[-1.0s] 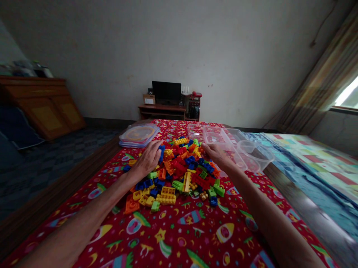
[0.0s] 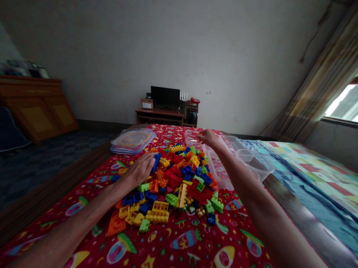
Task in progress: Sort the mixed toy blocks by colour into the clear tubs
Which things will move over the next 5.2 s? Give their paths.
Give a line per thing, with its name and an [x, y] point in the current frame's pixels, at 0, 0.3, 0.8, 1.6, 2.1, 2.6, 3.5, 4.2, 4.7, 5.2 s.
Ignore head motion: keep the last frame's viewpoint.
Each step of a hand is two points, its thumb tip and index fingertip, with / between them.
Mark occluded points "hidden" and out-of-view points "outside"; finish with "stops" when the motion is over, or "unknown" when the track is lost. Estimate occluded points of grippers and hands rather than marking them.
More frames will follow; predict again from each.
long blue block: [156, 162] [156, 161] [157, 162] [156, 162] [157, 162] [156, 162] [164, 165] stops
orange block: [190, 155] [190, 155] [190, 155] [185, 152] [190, 151] [195, 132] [195, 141] stops
long yellow block: [164, 162] [164, 162] [164, 162] [164, 162] [164, 162] [164, 162] [179, 159] [176, 162] [170, 159] [168, 159]
left hand: [155, 160]/[159, 155] [154, 160]/[159, 155] [154, 160]/[158, 156] [155, 160]/[159, 157] [155, 160]/[159, 156] [155, 160]/[159, 156] [156, 160]/[161, 159] [174, 171]/[174, 162] [162, 154]/[165, 159] [161, 154]/[161, 163]
right hand: [197, 137]/[199, 142] [198, 144]/[197, 151] [189, 159]/[185, 157] [184, 156]/[183, 155] [190, 150]/[191, 152] [192, 121]/[197, 127] [188, 160]/[179, 156] [180, 153]/[187, 165] [176, 162]/[173, 156] [177, 164]/[168, 158]

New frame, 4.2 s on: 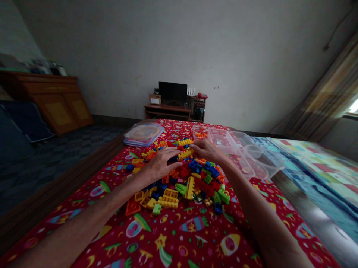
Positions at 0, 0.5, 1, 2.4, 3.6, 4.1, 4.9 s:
long yellow block: [185, 154] [179, 151] [178, 151] hidden [225, 142] stops
long orange block: hidden hidden hidden [187, 152] [191, 150] [206, 125] [202, 135]
long narrow yellow block: [190, 188] [190, 188] [190, 188] [190, 188] [190, 188] [190, 188] [189, 196]
left hand: [183, 162]/[182, 154] [172, 146]/[174, 151] [171, 146]/[171, 155] [168, 173]/[172, 167] [173, 164]/[176, 159] [173, 164]/[172, 165] [189, 201]/[193, 191]
right hand: [189, 146]/[195, 157] [185, 154]/[182, 148] [185, 155]/[177, 150] [204, 142]/[201, 146] [191, 142]/[199, 155] [210, 120]/[209, 131] [199, 143]/[199, 151]

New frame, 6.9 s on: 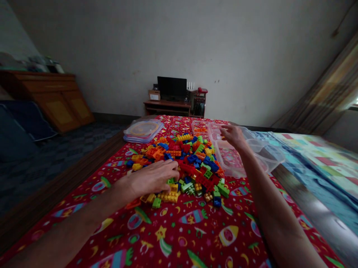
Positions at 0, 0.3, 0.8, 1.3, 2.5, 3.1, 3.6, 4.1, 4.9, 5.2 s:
long blue block: hidden hidden hidden [173, 153] [173, 153] [173, 153] [172, 154] [171, 154] [173, 145] [191, 137]
wide yellow block: hidden [174, 171] [173, 160] stops
light green block: hidden [172, 164] [175, 153] [183, 146] [244, 133] hidden hidden hidden [242, 135] [242, 135]
light green block: hidden hidden hidden [154, 172] [155, 172] [168, 151] [176, 151] [218, 127] hidden hidden
right hand: [221, 130]/[219, 129] [205, 137]/[204, 143] [182, 156]/[176, 156] [188, 151]/[186, 153] [243, 130]/[242, 129] [200, 139]/[198, 145] [181, 154]/[181, 153] [220, 129]/[222, 135] [243, 121]/[240, 128] [199, 133]/[195, 135]

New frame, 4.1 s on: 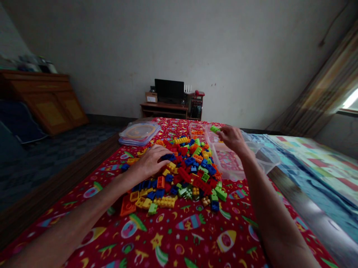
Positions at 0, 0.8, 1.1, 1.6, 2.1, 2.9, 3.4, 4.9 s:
long blue block: [168, 158] [170, 149] [189, 141] [186, 146] [209, 133] [221, 136] [224, 136] [254, 167]
left hand: [169, 160]/[173, 155] [171, 153]/[174, 147] [184, 142]/[183, 134] [185, 143]/[186, 142] [179, 144]/[182, 143] [182, 156]/[181, 156] [182, 158]/[182, 157] [185, 143]/[181, 150]
right hand: [217, 131]/[219, 138] [239, 124]/[237, 131] [197, 136]/[193, 138] [188, 150]/[192, 154] [214, 133]/[217, 141] [228, 136]/[226, 144] [229, 135]/[229, 142] [183, 156]/[183, 148]

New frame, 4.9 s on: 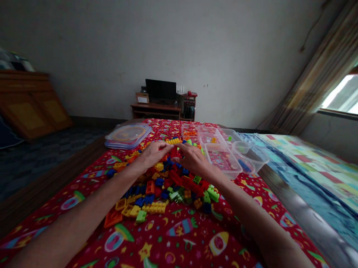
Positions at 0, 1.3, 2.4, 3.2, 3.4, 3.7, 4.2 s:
small red block: [174, 150] hidden [213, 158] stops
long blue block: hidden hidden [151, 152] [152, 147] [155, 146] [166, 148] [180, 147]
left hand: [175, 145]/[172, 152] [165, 146]/[164, 146] [149, 149]/[151, 149] [156, 154]/[158, 136] [157, 152]/[159, 132] [169, 155]/[169, 133] [174, 156]/[179, 140]
right hand: [174, 158]/[173, 150] [201, 146]/[198, 146] [203, 141]/[203, 143] [219, 147]/[214, 146] [218, 145]/[214, 144] [188, 147]/[192, 156] [185, 149]/[185, 148]

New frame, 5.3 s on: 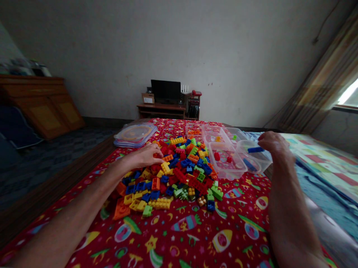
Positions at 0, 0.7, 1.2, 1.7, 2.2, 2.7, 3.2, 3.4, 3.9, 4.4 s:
long blue block: [256, 150] [251, 163] stops
orange block: [167, 158] [175, 152] [197, 123] [189, 131] stops
orange block: hidden hidden hidden hidden [153, 152] [163, 149] [193, 127] [199, 119] [196, 132] [196, 132]
left hand: [163, 161]/[162, 161] [174, 154]/[174, 151] [155, 150]/[158, 149] unknown
right hand: [262, 144]/[258, 141] [184, 156]/[184, 159] [201, 125]/[204, 129] [192, 130]/[192, 136] [181, 147]/[179, 152] [165, 158]/[162, 150] [188, 130]/[194, 131] [195, 121]/[199, 120] [184, 148]/[182, 148] [183, 151]/[179, 150]

